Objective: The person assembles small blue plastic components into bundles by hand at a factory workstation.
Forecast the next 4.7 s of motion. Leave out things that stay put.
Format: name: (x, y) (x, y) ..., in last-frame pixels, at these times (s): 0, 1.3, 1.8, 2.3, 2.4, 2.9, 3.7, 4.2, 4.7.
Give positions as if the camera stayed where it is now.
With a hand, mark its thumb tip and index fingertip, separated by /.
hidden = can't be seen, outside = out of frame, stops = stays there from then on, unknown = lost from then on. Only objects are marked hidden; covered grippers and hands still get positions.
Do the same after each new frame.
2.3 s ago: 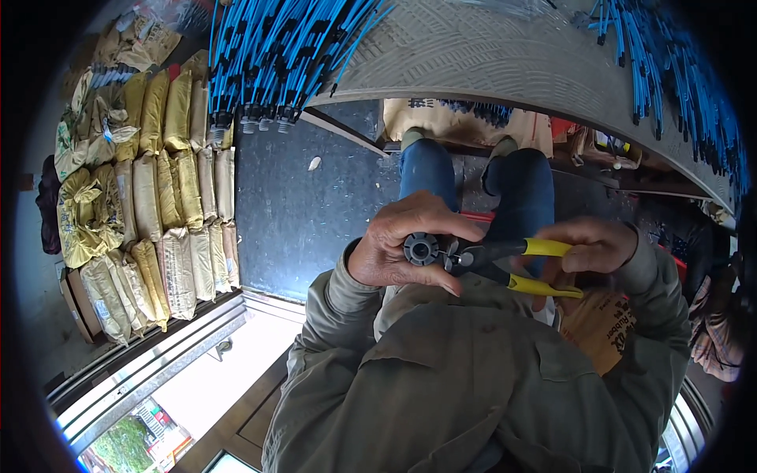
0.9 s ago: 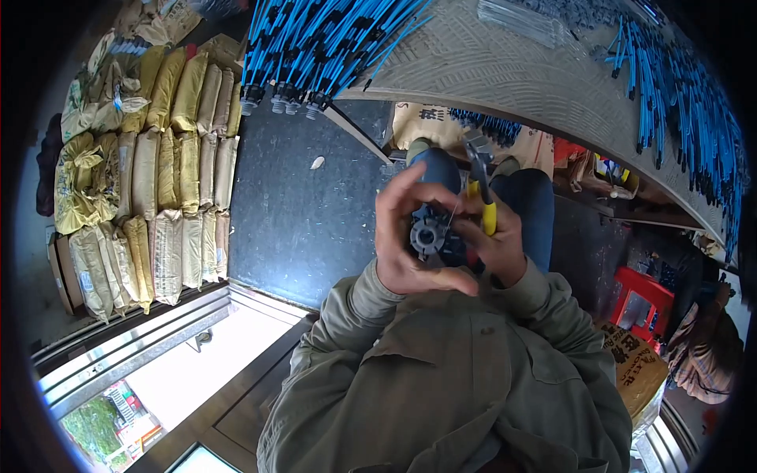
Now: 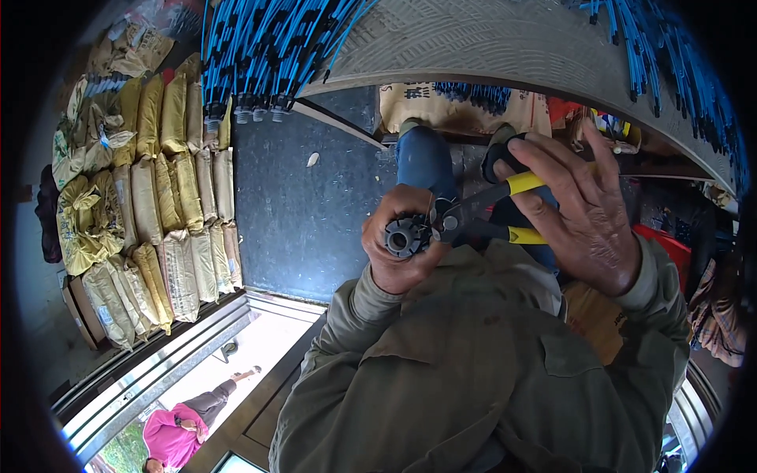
yellow-handled pliers: (491, 215) (469, 141) (461, 119) (513, 139) (478, 152) (484, 184) (503, 198) (558, 284) (494, 236)
bundle of blue umbrella ribs: (412, 232) (406, 223) (414, 208) (398, 181) (382, 192) (396, 212) (424, 220) (456, 250) (409, 233)
left hand: (442, 227)/(426, 211) (447, 221)/(429, 207) (452, 211)/(435, 196) (435, 188)/(417, 174) (427, 198)/(408, 178) (438, 215)/(420, 202) (447, 228)/(434, 208) (498, 286)/(497, 240) (454, 293)/(452, 206)
right hand: (530, 197)/(518, 165) (443, 214)/(437, 198) (453, 188)/(452, 178) (505, 135)/(502, 123) (489, 134)/(479, 117) (487, 157)/(473, 149) (523, 196)/(511, 179) (581, 291)/(576, 297) (539, 301)/(522, 229)

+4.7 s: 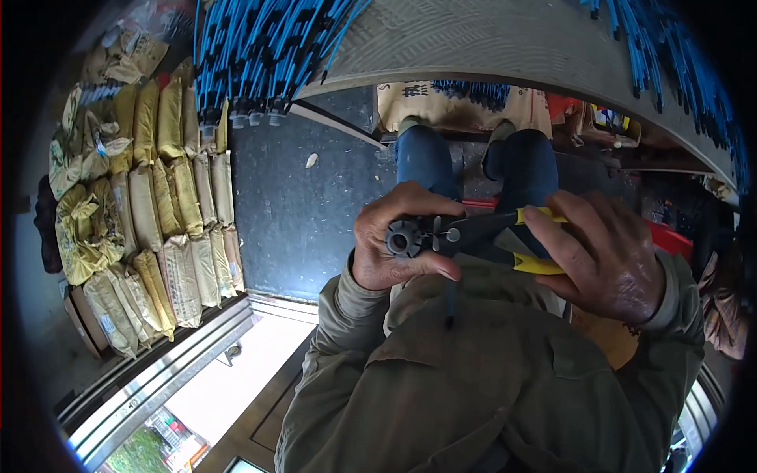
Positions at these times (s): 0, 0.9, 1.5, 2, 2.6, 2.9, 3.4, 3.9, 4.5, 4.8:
yellow-handled pliers: (499, 239) (508, 236) (502, 205) (510, 184) (508, 192) (494, 207) (477, 213) (541, 194) (554, 202) (533, 177)
bundle of blue umbrella ribs: (412, 238) (413, 227) (420, 222) (438, 194) (413, 205) (402, 211) (401, 203) (435, 209) (453, 210) (440, 193)
left hand: (459, 298)/(455, 208) (456, 279)/(455, 207) (476, 258)/(451, 193) (490, 223)/(458, 169) (464, 234)/(440, 182) (451, 245)/(425, 192) (450, 241)/(426, 185) (451, 249)/(451, 174) (471, 259)/(476, 183) (437, 230)/(440, 151)
right hand: (546, 304)/(528, 231) (577, 278)/(537, 236) (545, 219)/(543, 187) (538, 195)/(549, 176) (543, 219)/(550, 205) (534, 226)/(535, 208) (489, 230)/(489, 203) (571, 214)/(569, 193) (596, 213)/(589, 191) (572, 181)/(565, 157)

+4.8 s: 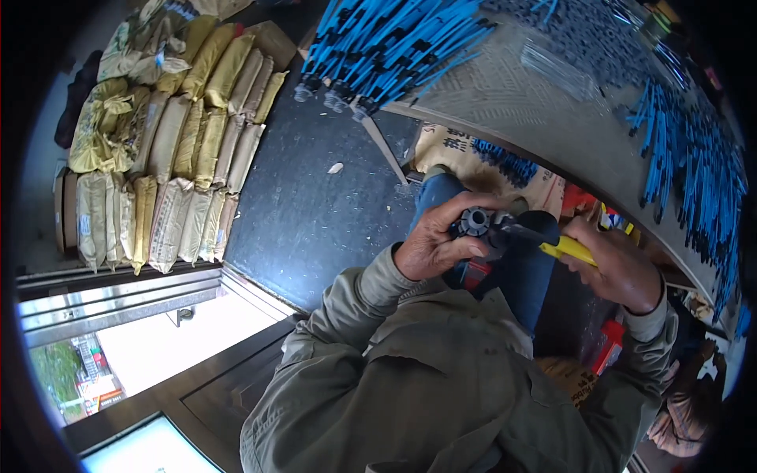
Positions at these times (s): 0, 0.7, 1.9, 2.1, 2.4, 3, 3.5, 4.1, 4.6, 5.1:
yellow-handled pliers: (546, 239) (573, 137) stops
bundle of blue umbrella ribs: (479, 228) (442, 263) (481, 275) (477, 277) (478, 283) (472, 286) (458, 293) (463, 258) (444, 246) (445, 243)
left hand: (472, 253)/(486, 199) (341, 193)/(375, 176) (469, 280)/(465, 268) (464, 277)/(454, 277) (467, 278)/(452, 284) (461, 276)/(455, 282) (446, 280)/(442, 286) (459, 274)/(458, 256) (436, 258)/(447, 243) (442, 259)/(448, 253)
right hand: (571, 253)/(571, 234) (460, 247)/(455, 201) (481, 275)/(481, 269) (476, 283)/(480, 275) (479, 295)/(482, 285) (473, 307)/(485, 288) (456, 318)/(474, 294) (466, 273)/(481, 247) (599, 66)/(595, 69) (603, 50)/(608, 50)

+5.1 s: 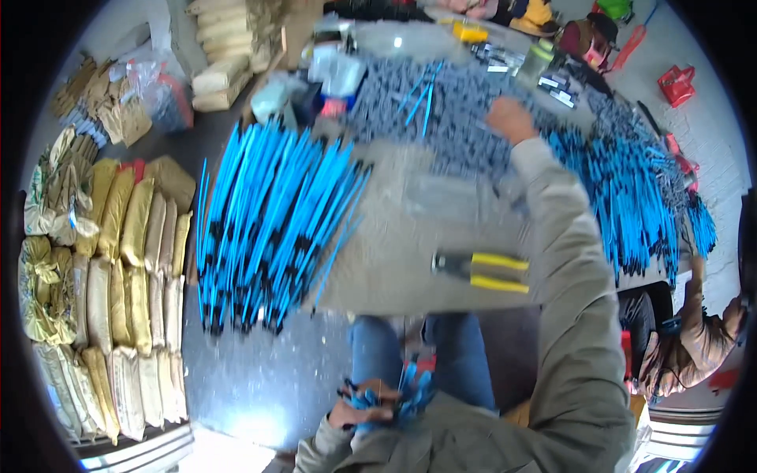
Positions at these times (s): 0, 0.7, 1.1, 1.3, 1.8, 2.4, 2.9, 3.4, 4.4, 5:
bundle of blue umbrella ribs: (386, 397) (429, 452) (437, 439) (441, 446) (433, 445) (429, 449) (426, 450) (428, 452) (413, 472) (419, 472)
grey slotted plastic hub: hidden (434, 440) (437, 434) (443, 437) (433, 438) (428, 440) (425, 438) (429, 445) (420, 467) (421, 468)
left hand: (388, 414)/(392, 402) (421, 455)/(424, 437) (430, 446)/(428, 426) (435, 448)/(432, 432) (425, 450)/(418, 432) (419, 448)/(413, 430) (419, 451)/(419, 432) (420, 459)/(416, 429) (394, 471)/(396, 462) (406, 472)/(400, 462)
right hand: (485, 113)/(491, 108) (450, 444)/(436, 412) (452, 440)/(437, 396) (452, 450)/(441, 410) (439, 440)/(431, 427) (435, 457)/(431, 431) (423, 459)/(434, 433) (434, 463)/(432, 439) (431, 471)/(424, 458) outside/(425, 461)

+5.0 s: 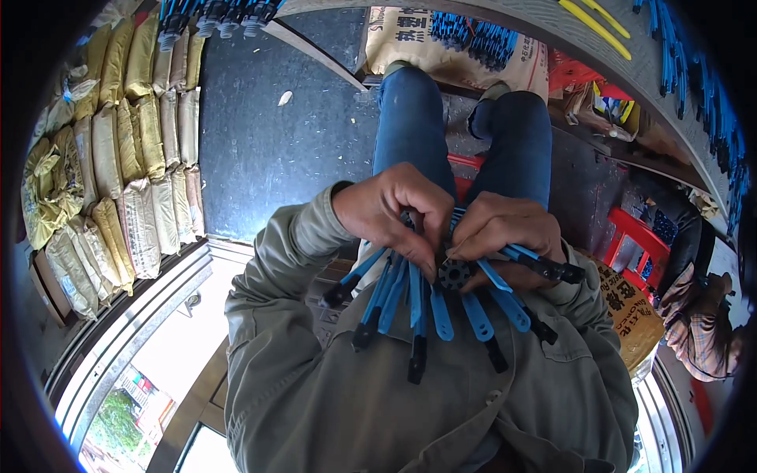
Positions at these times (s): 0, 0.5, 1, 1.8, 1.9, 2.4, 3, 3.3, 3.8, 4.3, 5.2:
yellow-handled pliers: (582, 14) (582, 14) (582, 14) (582, 14) (582, 14) (582, 14) (582, 14) (582, 14) (631, 56) (552, 187) (516, 206)
bundle of blue umbrella ribs: (447, 281) (461, 242) (442, 149) (473, 198) (438, 204) (432, 246) (438, 230) (415, 160) (435, 171) (438, 189) (438, 198)
grey slotted plastic hub: (453, 273) (460, 236) (447, 154) (487, 210) (439, 209) (437, 243) (440, 233) (410, 172) (430, 179) (434, 195) (432, 205)
left hand: (427, 277)/(422, 255) (446, 217)/(446, 205) (427, 206)/(402, 152) (467, 235)/(462, 181) (452, 246)/(449, 187) (454, 283)/(453, 222) (468, 252)/(457, 214) (437, 184)/(432, 171) (462, 196)/(462, 162) (467, 220)/(468, 179) (470, 234)/(469, 180)
right hand: (466, 294)/(463, 259) (467, 248)/(464, 209) (440, 178)/(461, 149) (467, 237)/(485, 180) (506, 256)/(493, 189) (448, 252)/(448, 236) (450, 230)/(455, 225) (525, 114)/(530, 104) (594, 71)/(597, 62) (541, 158)/(529, 138) (533, 204)/(533, 188)

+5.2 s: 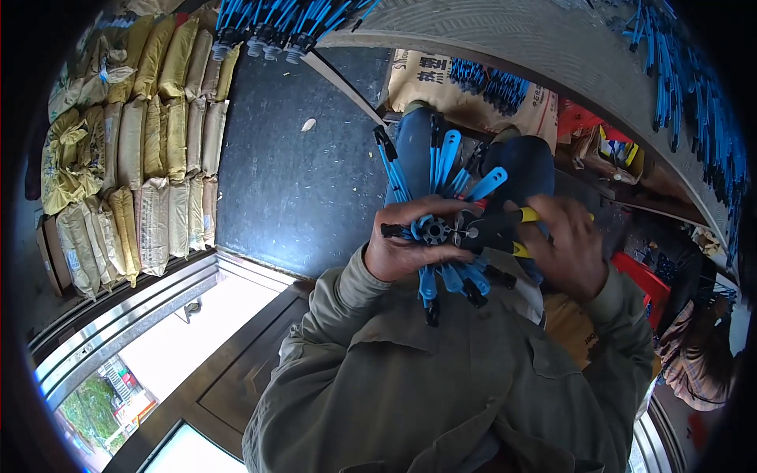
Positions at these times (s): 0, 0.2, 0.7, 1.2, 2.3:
yellow-handled pliers: (509, 233) (524, 265) (524, 275) (518, 280) (509, 230)
bundle of blue umbrella ribs: (440, 225) (448, 247) (450, 249) (448, 254) (453, 218)
grey slotted plastic hub: (434, 231) (443, 250) (448, 254) (442, 257) (446, 225)
left hand: (467, 259)/(469, 210) (466, 284)/(481, 225) (466, 290)/(489, 239) (460, 293)/(486, 247) (476, 263)/(474, 210)
right hand: (528, 237)/(527, 221) (538, 292)/(531, 261) (542, 299)/(530, 256) (549, 322)/(523, 277) (529, 241)/(544, 230)

